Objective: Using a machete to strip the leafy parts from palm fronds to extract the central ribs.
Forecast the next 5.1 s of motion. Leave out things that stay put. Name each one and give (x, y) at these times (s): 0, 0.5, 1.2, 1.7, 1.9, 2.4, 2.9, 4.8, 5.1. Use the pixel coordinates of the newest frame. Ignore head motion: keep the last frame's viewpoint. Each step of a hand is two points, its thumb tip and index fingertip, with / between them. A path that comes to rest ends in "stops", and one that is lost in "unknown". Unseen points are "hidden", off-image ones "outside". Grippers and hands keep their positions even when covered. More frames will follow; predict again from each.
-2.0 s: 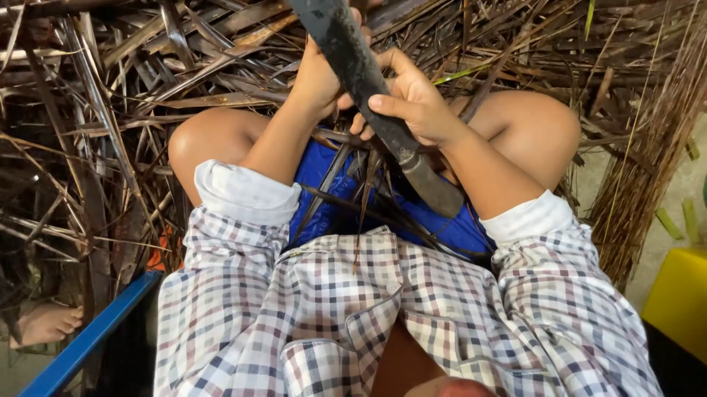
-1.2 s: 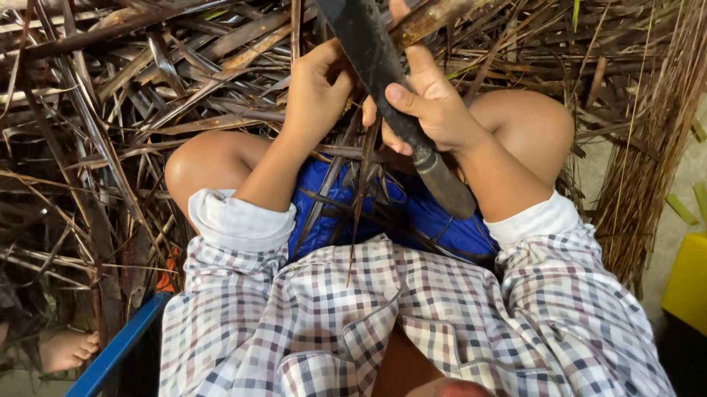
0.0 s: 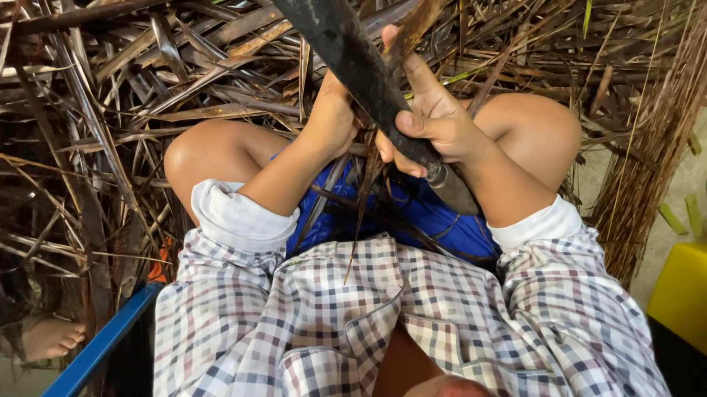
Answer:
machete with dark blade: (370, 86) (363, 88) (379, 77) (378, 84) (373, 80) (373, 77) (444, 50) hidden (431, 43)
brown palm leaflet with central rib: (418, 24) (417, 28) (389, 14) (389, 20) (390, 18) (399, 16) (397, 13) hidden (440, 7)
left hand: (366, 60)/(368, 75) (367, 70)/(360, 107) (368, 57)/(373, 48) (372, 58)/(381, 43) (373, 57)/(382, 42) (366, 53)/(379, 40) (357, 52)/(354, 65) (239, 54)/(234, 51) (380, 26)/(386, 20)
right hand: (403, 122)/(390, 35) (404, 129)/(387, 55) (385, 99)/(394, 22) (391, 102)/(390, 27) (387, 105)/(386, 27) (389, 102)/(401, 28) (444, 46)/outside unknown

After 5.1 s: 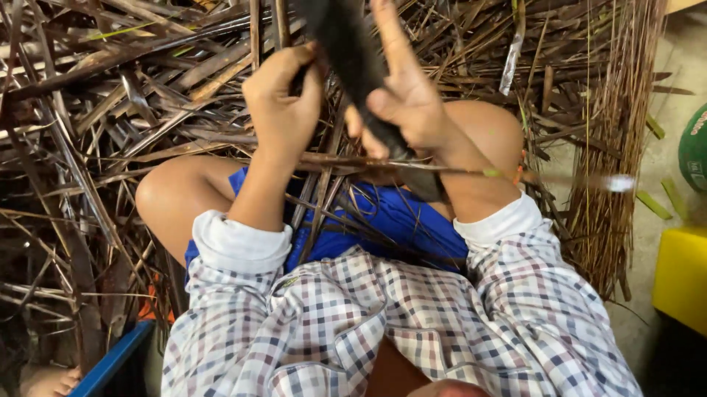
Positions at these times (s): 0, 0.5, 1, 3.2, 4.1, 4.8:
machete with dark blade: (356, 68) (319, 82) (433, 51) (458, 26) (348, 70) (397, 58)
brown palm leaflet with central rib: (359, 39) (325, 40) (348, 26) (416, 79) (317, 59) (295, 38)
left hand: (315, 60)/(318, 54) (285, 70)/(297, 87) (294, 69)/(300, 66) (380, 103)/(391, 114) (310, 68)/(318, 68) (270, 82)/(275, 72)
right hand: (376, 101)/outside (342, 111)/(326, 44) (431, 26)/outside outside (343, 65)/(336, 32) (403, 52)/(392, 14)

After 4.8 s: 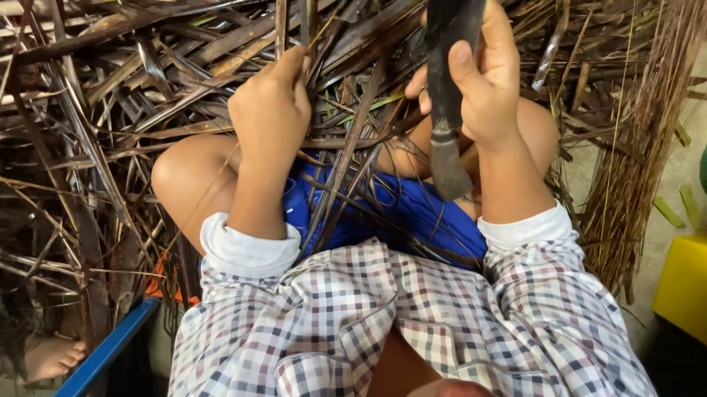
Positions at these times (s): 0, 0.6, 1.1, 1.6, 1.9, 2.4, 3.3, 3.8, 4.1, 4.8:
machete with dark blade: (449, 55) (345, 94) (454, 53) (339, 93) (412, 72) (422, 56) (403, 73) (423, 61) (406, 75) (410, 82)
brown palm leaflet with central rib: (329, 22) (327, 62) (323, 24) (330, 22) (339, 34) (329, 17) (332, 36) (296, 17) hidden hidden
left hand: (298, 68)/(304, 58) (306, 88)/(320, 95) (276, 71)/(293, 67) (281, 79)/(293, 66) (289, 69)/(308, 60) (262, 76)/(283, 56) (294, 74)/(312, 78) (270, 54)/(280, 46) (296, 88)/(318, 61) (289, 86)/(327, 45)
right hand: (458, 49)/(449, 6) (365, 119)/(343, 98) (456, 28)/(454, 1) (361, 127)/(344, 105) (411, 68)/(402, 45) (421, 54)/(421, 21) (405, 83)/(395, 46) (416, 54)/(416, 24) (408, 73)/(422, 47) (686, 141)/(680, 138)

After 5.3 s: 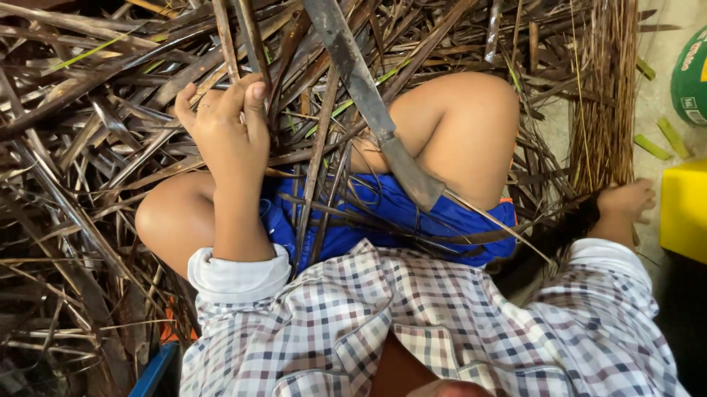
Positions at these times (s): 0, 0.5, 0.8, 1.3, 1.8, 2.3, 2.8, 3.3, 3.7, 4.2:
machete with dark blade: (359, 83) (359, 83) (345, 69) (337, 60) (290, 84) (276, 101) (278, 100) (264, 114) stops
brown palm leaflet with central rib: (250, 33) (250, 33) (250, 33) (250, 33) (236, 41) (268, 28) (281, 29) (278, 44) (276, 48) (269, 49)
left hand: (253, 85)/(261, 83) (259, 76)/(241, 57) (243, 86)/(228, 75) (233, 90)/(231, 83) (230, 61)/(207, 26) (288, 84)/(252, 43) (253, 83)/(261, 72) (278, 91)/(279, 82) (277, 95)/(278, 80) (262, 100)/(270, 77)
right hand: (615, 186)/(642, 184) outside (351, 33)/(369, 34) (345, 62)/(348, 51) (295, 83)/(294, 47) (294, 112)/(278, 39) (301, 114)/(276, 51) (298, 132)/(269, 73) (310, 137)/(276, 76) (315, 135)/(277, 76)

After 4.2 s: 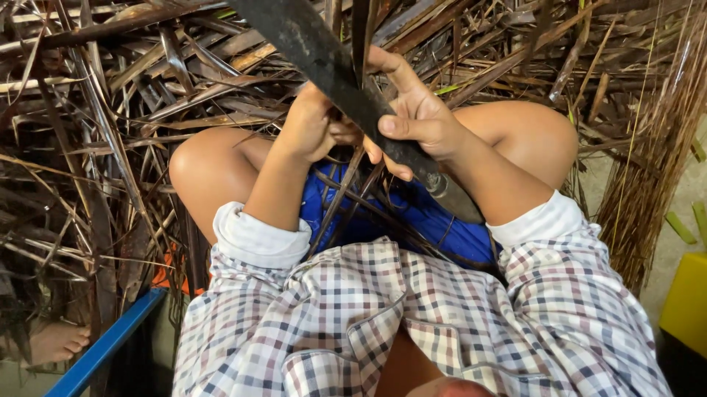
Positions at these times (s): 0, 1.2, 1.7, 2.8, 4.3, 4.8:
machete with dark blade: (348, 94) (361, 90) (354, 91) (484, 27) hidden (544, 13)
brown palm leaflet with central rib: (362, 28) (360, 25) (364, 25) (390, 19) hidden hidden
left hand: (335, 77)/(346, 57) (355, 74)/(346, 70) (348, 65)/(348, 68) (318, 76)/(323, 73) (47, 148)/(54, 142) outside/(9, 199)
right hand: (384, 126)/(363, 57) (371, 110)/(365, 41) (369, 111)/(362, 47) outside unknown

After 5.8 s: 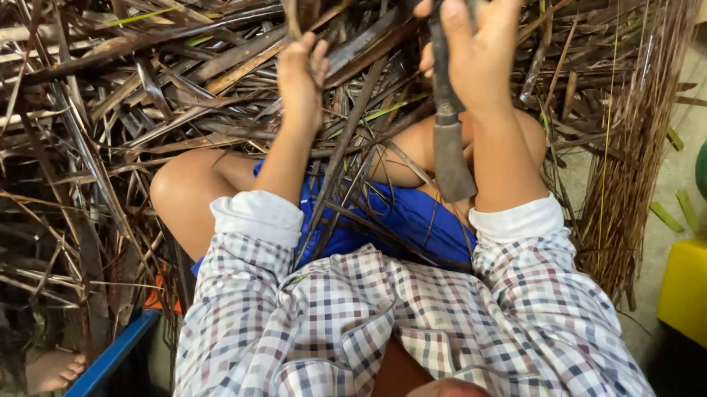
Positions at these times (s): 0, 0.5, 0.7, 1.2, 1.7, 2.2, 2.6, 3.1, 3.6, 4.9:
machete with dark blade: (442, 44) (477, 26) (401, 62) (347, 96) (353, 97) (433, 65) (437, 60) (444, 64) (341, 101) (428, 84)
brown palm leaflet with central rib: (294, 15) (301, 17) (305, 24) (316, 31) (330, 35) (366, 39) (359, 46) (350, 43) (378, 72) (418, 86)
left hand: (302, 43)/(316, 43) (305, 40)/(307, 37) (307, 43)/(309, 37) (330, 78)/(329, 69) (324, 64)/(330, 65) (324, 67)/(328, 61) (300, 83)/(307, 78) (266, 110)/(270, 98) (277, 106)/(281, 99) (301, 108)/(314, 97)
right hand: outside outside (395, 33)/outside (342, 95)/(349, 23) (347, 92)/(340, 30) (426, 22)/(424, 11) (436, 13)/(435, 10) (442, 21)/(433, 3) (350, 118)/(338, 36) (440, 95)/outside

